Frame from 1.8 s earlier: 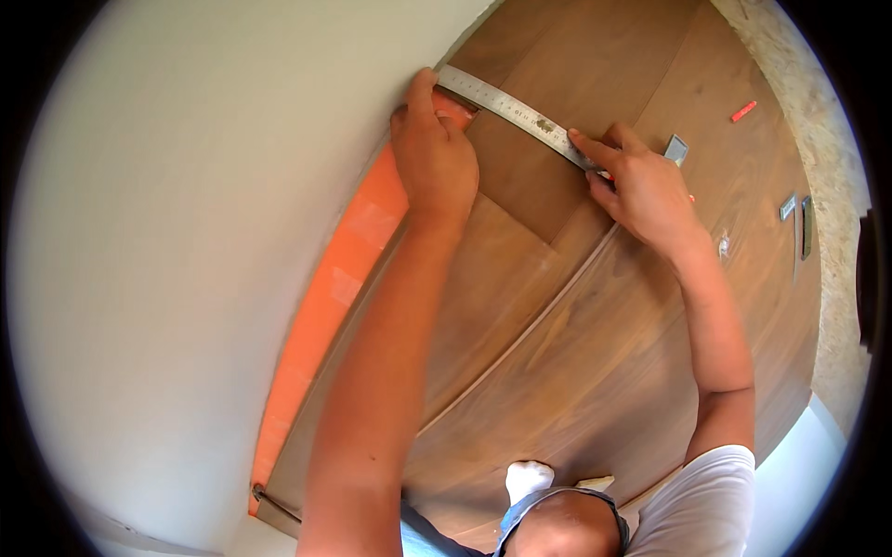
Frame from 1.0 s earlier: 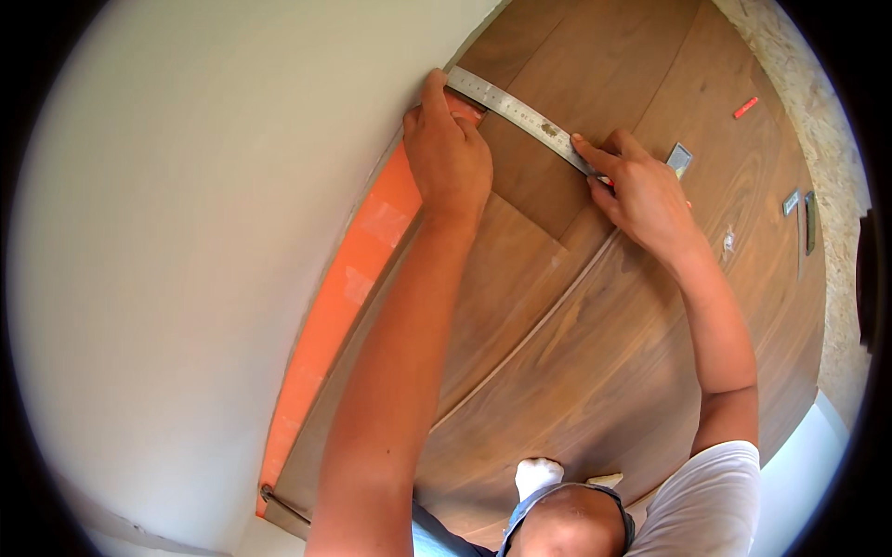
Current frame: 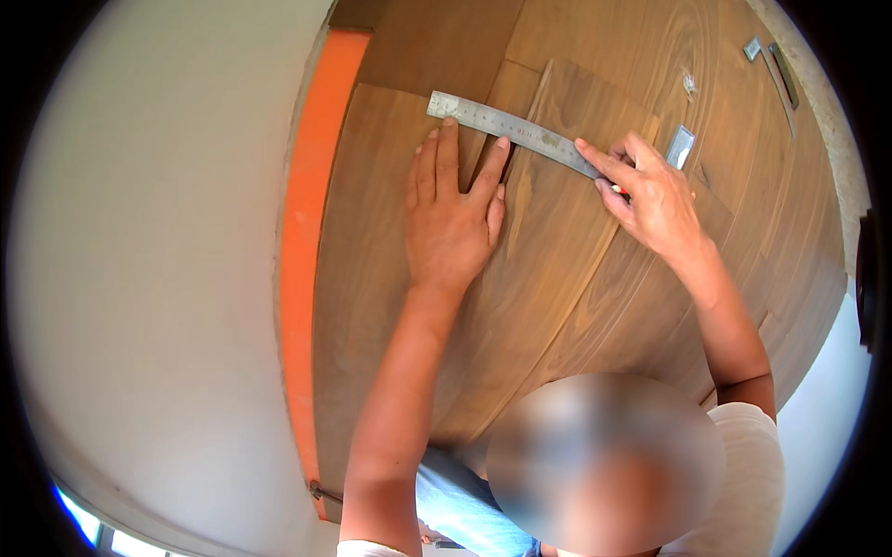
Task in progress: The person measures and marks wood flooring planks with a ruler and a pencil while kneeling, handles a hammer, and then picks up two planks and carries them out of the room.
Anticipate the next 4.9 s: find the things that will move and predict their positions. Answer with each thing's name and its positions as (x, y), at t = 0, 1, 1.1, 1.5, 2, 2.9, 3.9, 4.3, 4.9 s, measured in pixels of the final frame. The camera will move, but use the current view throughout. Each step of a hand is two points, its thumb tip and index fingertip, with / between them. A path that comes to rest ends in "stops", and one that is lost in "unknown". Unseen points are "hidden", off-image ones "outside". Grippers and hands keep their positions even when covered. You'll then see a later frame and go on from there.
steel L-shaped ruler (try square): (544, 141) (542, 138) (545, 139) (561, 150) (556, 153) (550, 149) (550, 148) (550, 148) (563, 112)
red carpenter pencil: (620, 191) (624, 188) (629, 187) (498, 44) (451, 56) (436, 30) (427, 35) (545, 50) (605, 146)
right hand: (612, 187)/(587, 149) (619, 186)/(591, 145) (622, 180)/(594, 145) outside/(504, 42) (422, 37)/(411, 12) (428, 73)/(429, 74) (424, 80)/(426, 76) (496, 75)/(489, 62) (595, 128)/(579, 108)

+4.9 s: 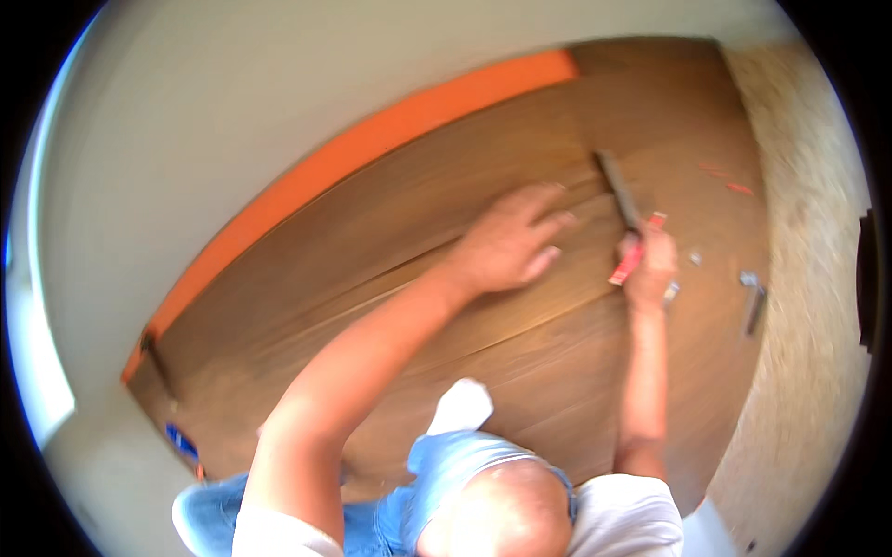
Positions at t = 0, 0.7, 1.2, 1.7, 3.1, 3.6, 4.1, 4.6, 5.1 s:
steel L-shaped ruler (try square): (630, 216) (273, 388) (188, 368) (194, 338) (192, 338) (197, 367) (215, 391) stops
red carpenter pencil: (636, 251) (374, 354) (343, 339) (348, 339) (347, 340) (351, 335) (352, 331) (272, 340) (209, 326)
left hand: (551, 254)/(567, 219) (332, 388)/(337, 361) (219, 357)/(210, 355) (219, 335)/(205, 324) (217, 338)/(202, 325) (231, 360)/(218, 349) (259, 379)/(242, 364) stops
right hand: (637, 238)/(642, 221) (344, 351)/(350, 328) (340, 330)/(321, 323) (347, 328)/(328, 322) (348, 331)/(327, 324) (350, 325)/(330, 319) (346, 323)/(331, 316) (279, 346)/(266, 333) (204, 333)/(209, 325)

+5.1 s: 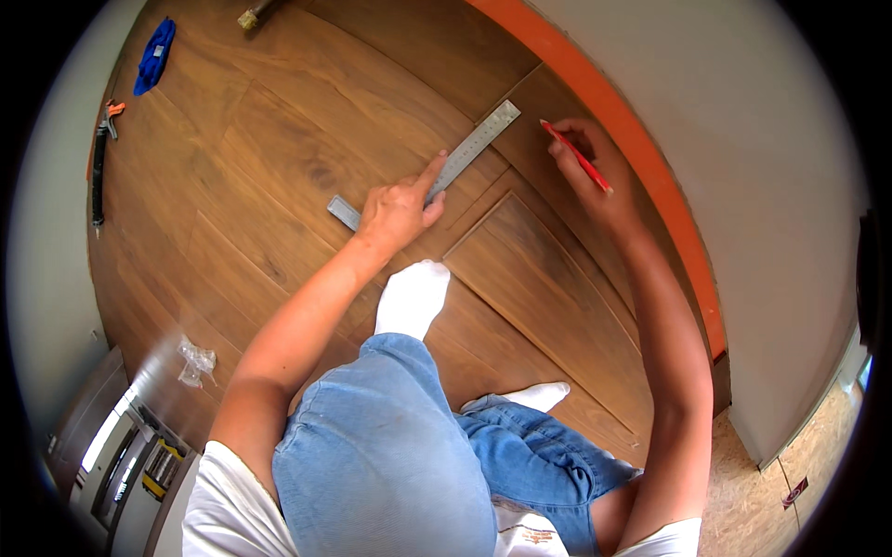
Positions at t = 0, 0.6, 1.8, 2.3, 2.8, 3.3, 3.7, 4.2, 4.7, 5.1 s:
steel L-shaped ruler (try square): (449, 171) (464, 157) (397, 155) (425, 176) stops
red carpenter pencil: (577, 156) (547, 117) (671, 351) (649, 410) (662, 425) (651, 448) (649, 426) (644, 424) (650, 430) (667, 415)
brown flooring plank with pale printed underside: (564, 315) (564, 315) (564, 315) (578, 340) (585, 347) (565, 319) (589, 286) (583, 287) (584, 291) (603, 315)
left hand: (436, 195)/(441, 153) (434, 196)/(439, 154) (372, 170)/(359, 138) (408, 175)/(404, 159) (464, 188)/(448, 187) (417, 187)/(405, 179) (401, 151)/(398, 119) (437, 132)/(438, 108) (441, 104)/(426, 97) (403, 76)/(388, 66)
right hand: (563, 144)/(556, 135) (527, 112)/(523, 105) (667, 352)/(668, 347) (642, 407)/(644, 410) (665, 409)/(651, 411) (661, 435)/(661, 429) (656, 415)/(665, 409) (652, 411)/(660, 407) (646, 417)/(651, 413) (669, 399)/(667, 395)

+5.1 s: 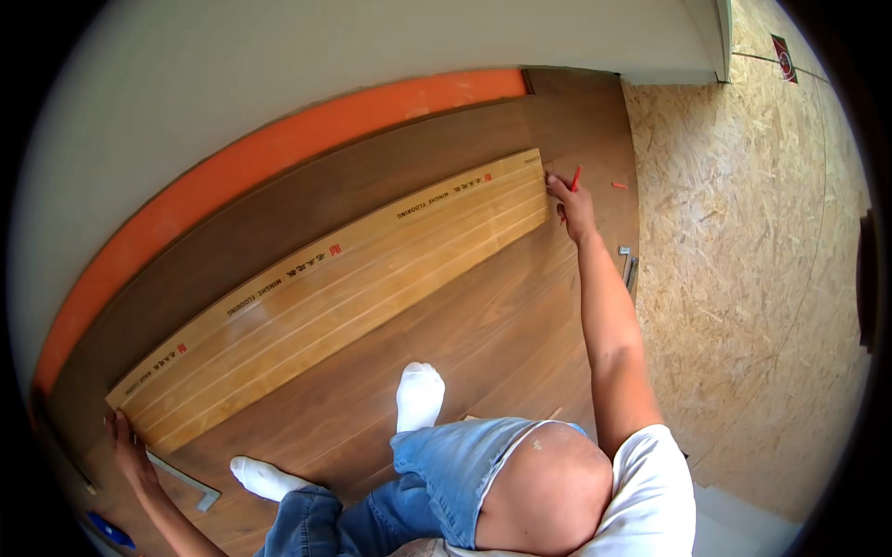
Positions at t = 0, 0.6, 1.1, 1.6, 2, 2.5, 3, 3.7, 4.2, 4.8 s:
red carpenter pencil: (573, 188) (563, 172) (565, 166) (572, 161) (578, 161) (575, 156) (579, 159) (590, 145) (555, 136) (430, 167)
brown flooring plank with pale printed underside: (341, 292) (341, 301) (346, 303) (321, 304) (321, 302) (338, 294) (320, 303) (330, 288) stops
left hand: (115, 414)/(112, 407) (113, 422)/(111, 416) (117, 425)/(115, 419) (126, 409)/(126, 407) (128, 404)/(128, 400) (248, 374)/(239, 338) (293, 351)/(295, 299) (272, 355)/(279, 302) (270, 355)/(277, 301) (279, 350)/(282, 295)
right hand: (551, 178)/(548, 174) (538, 165)/(533, 168) (540, 163)/(537, 166) (559, 157)/(553, 156) (562, 158)/(555, 160) (557, 155)/(551, 157) (559, 155)/(553, 157) (579, 129)/(563, 138) (547, 126)/(544, 138) (415, 163)/(419, 177)

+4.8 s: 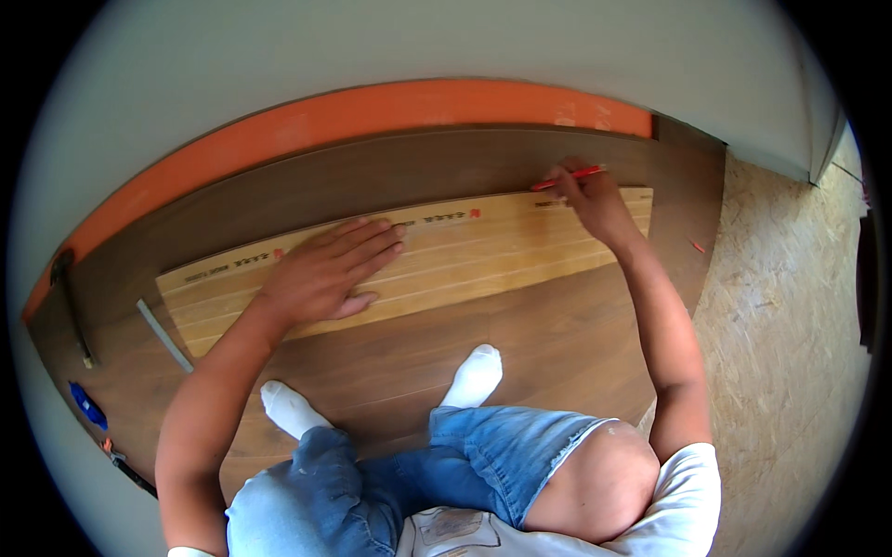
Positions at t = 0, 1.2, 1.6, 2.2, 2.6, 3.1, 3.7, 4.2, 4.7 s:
steel L-shaped ruler (try square): (173, 348) (173, 348) (173, 348) (173, 348) (173, 348) (173, 348) (173, 348) (202, 326) (180, 386)
red carpenter pencil: (569, 177) (329, 191) (547, 291) (551, 310) (570, 350) (509, 411) (447, 377) (487, 373) (440, 304)
brown flooring plank with pale printed underside: (411, 262) (411, 262) (414, 233) (408, 236) (398, 295) (386, 340) (351, 306) (317, 259) (315, 253)
left hand: (372, 294)/(399, 243) (394, 292)/(416, 248) (387, 285)/(416, 241) (420, 339)/(421, 282) (369, 384)/(383, 350) (300, 432)/(304, 407) (184, 428)/(164, 438) (221, 355)/(204, 356) (177, 404)/(188, 415)
right hand: (559, 169)/(555, 182) (306, 204)/(321, 196) (536, 278)/(523, 281) (547, 275)/(535, 273) (553, 326)/(536, 333) (474, 424)/(458, 391) (411, 384)/(441, 380) (445, 376)/(480, 375) (401, 324)/(436, 307)

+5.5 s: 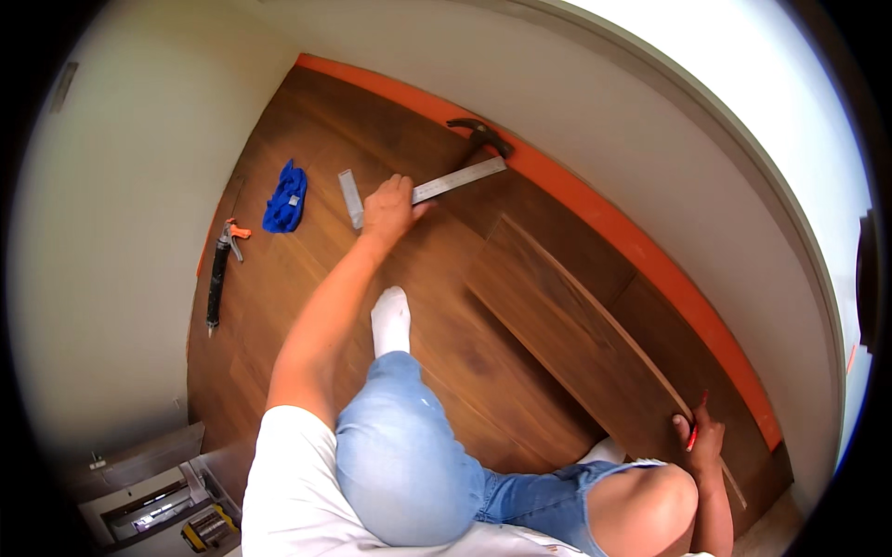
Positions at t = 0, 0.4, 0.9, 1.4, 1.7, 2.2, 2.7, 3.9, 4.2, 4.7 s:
steel L-shaped ruler (try square): (425, 191) (455, 186) (372, 185) (300, 206) (297, 208) (281, 206) (281, 204) (508, 267) (541, 349) (553, 353)
red carpenter pencil: (695, 425) (692, 420) (665, 417) (564, 229) (518, 177) (459, 147) (467, 144) (501, 309) (531, 378) (547, 382)
brown flooring plank with pale printed underside: (606, 365) (603, 375) (575, 343) (510, 217) (483, 199) (434, 192) (453, 207) (470, 192) stops
claw hammer: (460, 162) (459, 165) (362, 161) (289, 198) (285, 197) (275, 206) (277, 205) (290, 196) stops
left hand: (432, 204)/(408, 194) (450, 197)/(440, 179) (367, 200)/(354, 173) (303, 215)/(289, 213) (299, 217)/(289, 216) (285, 220)/(274, 218) (286, 218)/(275, 219) (495, 283)/(492, 284) (540, 311)/(543, 301) (546, 318)/(576, 323)
right hand: (677, 418)/(692, 421) (661, 413)/(689, 425) (634, 399)/(659, 416) (535, 214)/(564, 223) (489, 167)/(521, 180) (440, 145)/(471, 155) (445, 147)/(468, 149) (494, 294)/(513, 288) (525, 356)/(547, 359) (539, 362)/(560, 361)

